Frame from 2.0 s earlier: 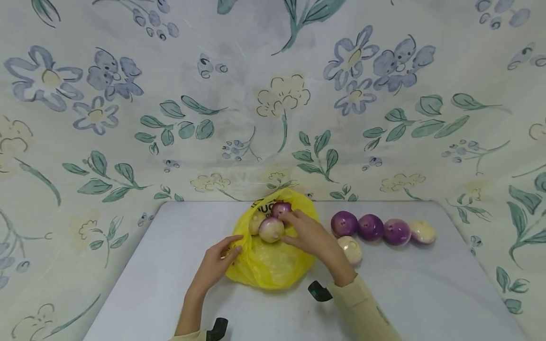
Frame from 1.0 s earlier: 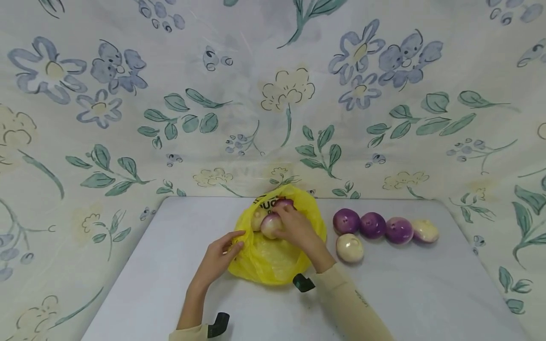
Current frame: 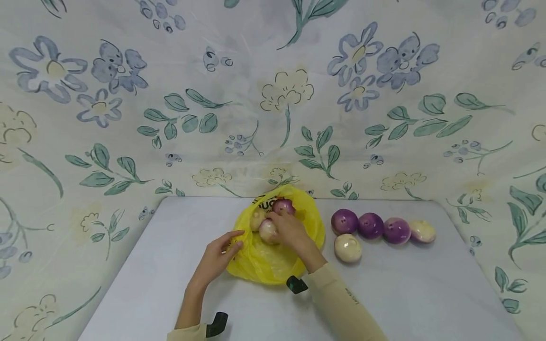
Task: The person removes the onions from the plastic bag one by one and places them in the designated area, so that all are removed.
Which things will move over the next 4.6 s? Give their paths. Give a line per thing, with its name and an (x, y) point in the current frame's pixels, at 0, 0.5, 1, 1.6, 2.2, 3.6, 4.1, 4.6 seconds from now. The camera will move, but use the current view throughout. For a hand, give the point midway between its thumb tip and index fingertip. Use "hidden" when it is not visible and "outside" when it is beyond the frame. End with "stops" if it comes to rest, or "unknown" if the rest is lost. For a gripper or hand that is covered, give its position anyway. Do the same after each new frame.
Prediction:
white onion with purple patches: (270, 231) (272, 233) (272, 234) (273, 235) (275, 232) (300, 231) (315, 229) (331, 229)
right hand: (253, 225) (255, 228) (256, 229) (257, 230) (259, 229) (283, 226) (299, 225) (314, 225)

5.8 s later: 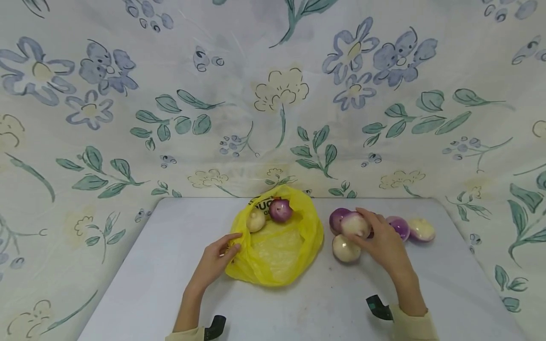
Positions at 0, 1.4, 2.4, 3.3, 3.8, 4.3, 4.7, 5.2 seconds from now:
white onion with purple patches: (355, 226) (375, 249) stops
right hand: (338, 223) (356, 243) (361, 241) (360, 241) (363, 238) (363, 234) (354, 234) (343, 234)

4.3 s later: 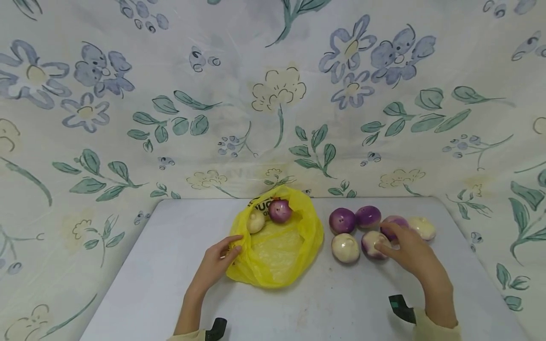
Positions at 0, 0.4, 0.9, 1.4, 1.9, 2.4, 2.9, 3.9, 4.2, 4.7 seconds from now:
right hand: (363, 233) (354, 234) (343, 234) (331, 240) (321, 242) (308, 246) (296, 245) (273, 225) (268, 219) (264, 212)

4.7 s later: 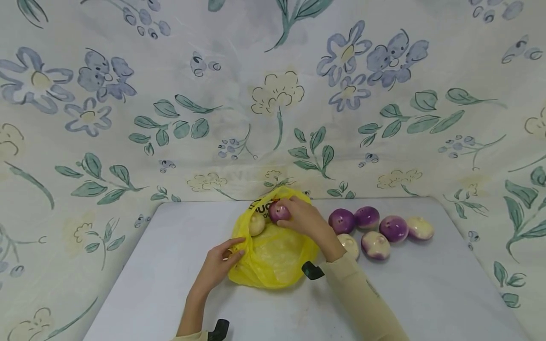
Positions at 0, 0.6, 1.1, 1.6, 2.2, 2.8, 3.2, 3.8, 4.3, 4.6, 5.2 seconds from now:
purple onion: (280, 213) (278, 211) (278, 212) (277, 219) (277, 222) (277, 224) (277, 225) (278, 224) (278, 226) (278, 226) (283, 227)
right hand: (264, 214) (260, 210) (261, 211) (261, 216) (260, 221) (259, 224) stops

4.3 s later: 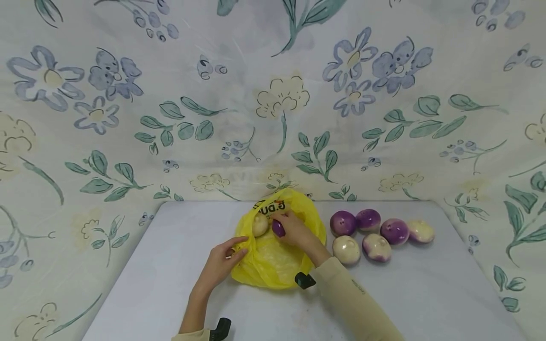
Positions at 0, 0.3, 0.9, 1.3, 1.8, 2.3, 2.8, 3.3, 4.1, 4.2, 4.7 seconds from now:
purple onion: (280, 227) (280, 227) (285, 228) (289, 232) (299, 234) (310, 235) (325, 234) (342, 233) (358, 236) (359, 236) (367, 235)
right hand: (261, 226) (261, 226) (264, 228) (267, 231) (276, 235) (287, 235) (301, 235) (317, 233) (335, 234) (337, 234) (343, 233)

